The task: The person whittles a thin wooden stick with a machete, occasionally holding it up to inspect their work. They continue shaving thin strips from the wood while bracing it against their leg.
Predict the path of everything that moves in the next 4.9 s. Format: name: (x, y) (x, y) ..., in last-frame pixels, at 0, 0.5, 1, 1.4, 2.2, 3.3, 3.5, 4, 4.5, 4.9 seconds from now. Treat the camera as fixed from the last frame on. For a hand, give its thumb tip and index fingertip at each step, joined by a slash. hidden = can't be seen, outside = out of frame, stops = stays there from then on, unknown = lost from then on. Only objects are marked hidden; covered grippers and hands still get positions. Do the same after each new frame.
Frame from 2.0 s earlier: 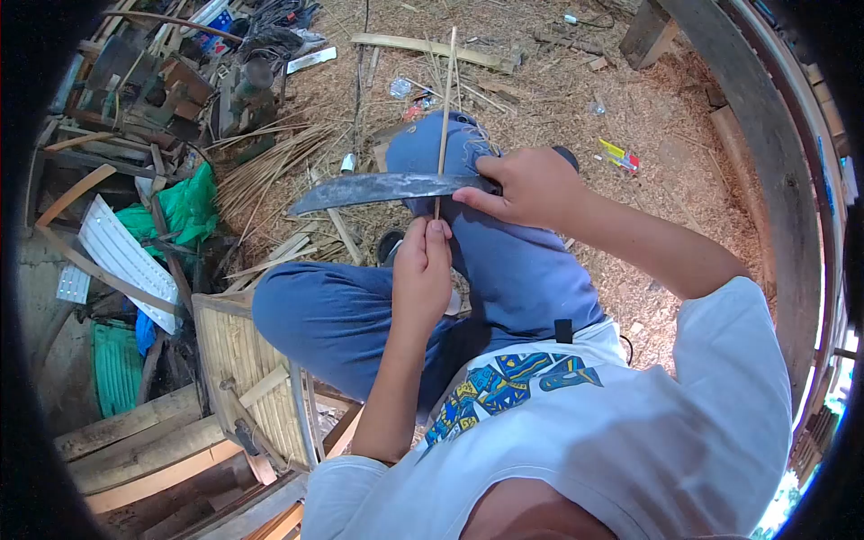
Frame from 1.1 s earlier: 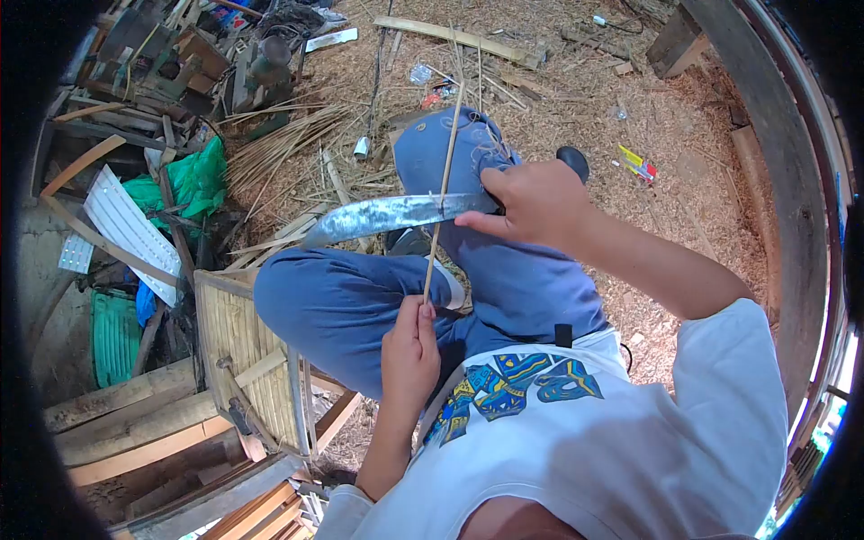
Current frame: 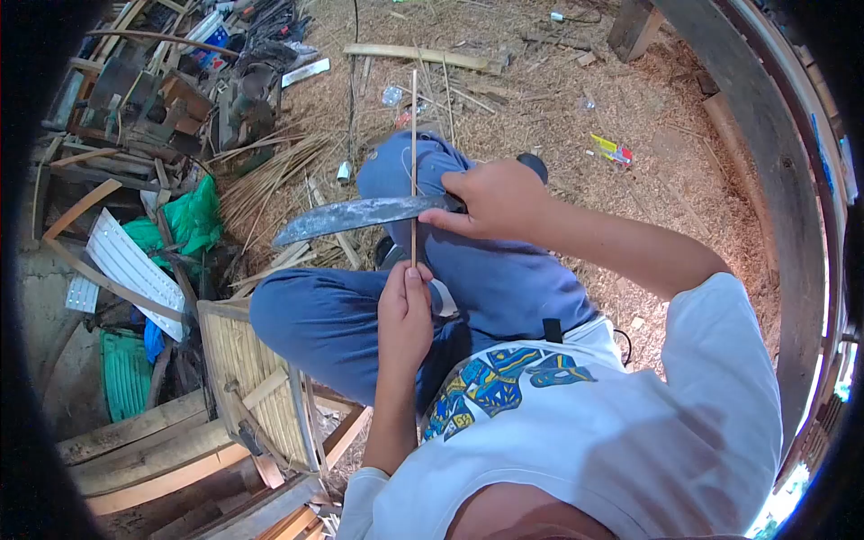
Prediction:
machete with dark handle: (398, 208) (380, 213) (381, 177) (395, 224) (397, 193) (403, 188) (401, 188) (404, 184) (405, 191) (407, 192)
thin wooden stick: (413, 192) (399, 225) (399, 248) (398, 214) (407, 247) (403, 224) (400, 226) (404, 215) (413, 219) (409, 237)
left hand: (412, 267)/(428, 280) (401, 322)/(407, 326) (404, 349)/(416, 357) (401, 261)/(420, 267) (401, 349)/(406, 349) (401, 302)/(404, 289) (397, 266)/(404, 256) (402, 230)/(417, 245) (411, 242)/(424, 257) (409, 261)/(419, 276)
right hand: (430, 222)/(473, 201) (411, 224)/(452, 201) (425, 200)/(462, 197) (430, 234)/(470, 206) (431, 207)/(476, 189) (437, 205)/(481, 190) (434, 204)/(477, 190) (437, 200)/(478, 188) (442, 206)/(485, 189) (440, 208)/(485, 189)

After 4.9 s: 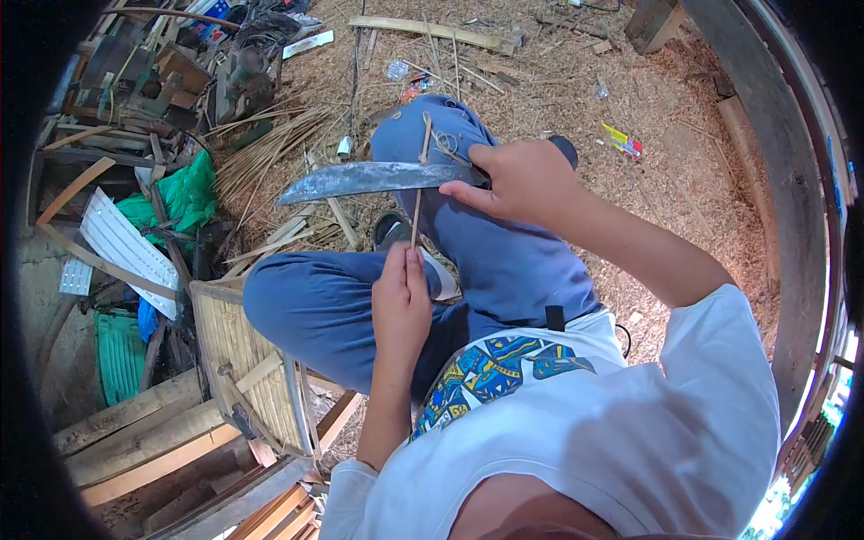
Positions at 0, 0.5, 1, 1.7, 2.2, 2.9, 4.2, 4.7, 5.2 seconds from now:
machete with dark handle: (414, 175) (402, 155) (419, 186) (403, 204) (402, 173) (437, 186) (450, 203) (443, 191) (435, 221)
thin wooden stick: (414, 223) (394, 263) (420, 209) (416, 223) (406, 265) (430, 216) (432, 188) (414, 274) (428, 202)
left hand: (413, 249)/(422, 265) (392, 303)/(406, 316) (415, 234)/(425, 250) (412, 249)/(425, 263) (400, 313)/(411, 327) (429, 243)/(442, 259) (428, 236)/(441, 252) (408, 315)/(419, 328) (426, 254)/(437, 268)
right hand: (449, 194)/(497, 177) (452, 186)/(490, 178) (453, 205)/(498, 187) (443, 218)/(485, 196) (429, 190)/(474, 179) (479, 208)/(522, 192) (483, 223)/(530, 202) (478, 214)/(521, 197) (477, 243)/(521, 219)

